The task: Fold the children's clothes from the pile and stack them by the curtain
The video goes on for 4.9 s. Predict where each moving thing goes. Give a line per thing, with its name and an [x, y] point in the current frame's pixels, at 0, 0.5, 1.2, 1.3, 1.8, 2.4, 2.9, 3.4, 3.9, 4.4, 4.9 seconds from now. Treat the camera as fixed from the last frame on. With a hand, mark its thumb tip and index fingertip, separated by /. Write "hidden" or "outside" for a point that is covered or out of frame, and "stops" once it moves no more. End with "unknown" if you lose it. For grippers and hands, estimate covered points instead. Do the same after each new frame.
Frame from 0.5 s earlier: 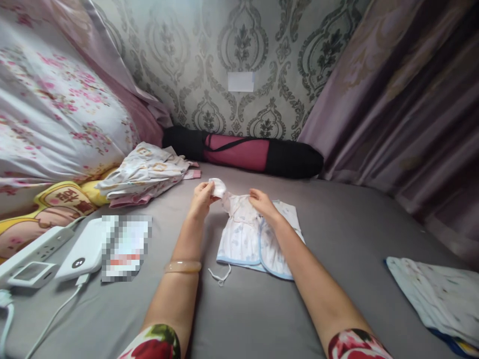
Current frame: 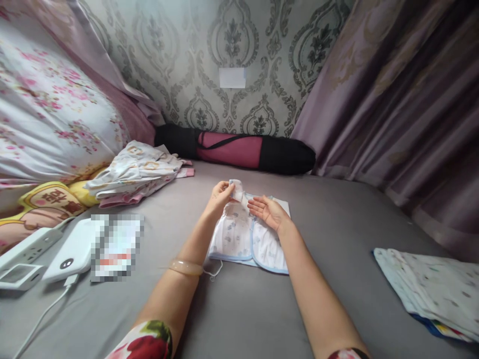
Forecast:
left hand: [238, 182]/[234, 187] [226, 183]/[226, 183] [235, 210]/[238, 196] [235, 210]/[237, 196] [241, 202]/[245, 192] [245, 208]/[245, 200] [250, 211]/[247, 201] [243, 208]/[237, 198] [241, 207]/[235, 198] [228, 241]/[226, 219] [221, 256]/[220, 236]
right hand: [262, 196]/[254, 199] [256, 199]/[254, 199] [268, 205]/[270, 195] [269, 207]/[271, 196] [260, 202]/[259, 192] [251, 209]/[251, 199] [256, 209]/[259, 200] [268, 208]/[278, 200] [269, 209]/[278, 204] [261, 280]/[257, 253] [305, 273]/[299, 261]

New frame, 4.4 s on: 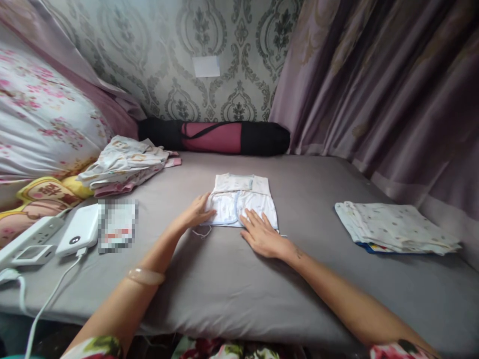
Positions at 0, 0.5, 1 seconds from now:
left hand: [215, 210]/[212, 194] [209, 220]/[208, 208] [204, 226]/[211, 213]
right hand: [242, 232]/[240, 216] [278, 224]/[274, 218] [273, 233]/[269, 219]

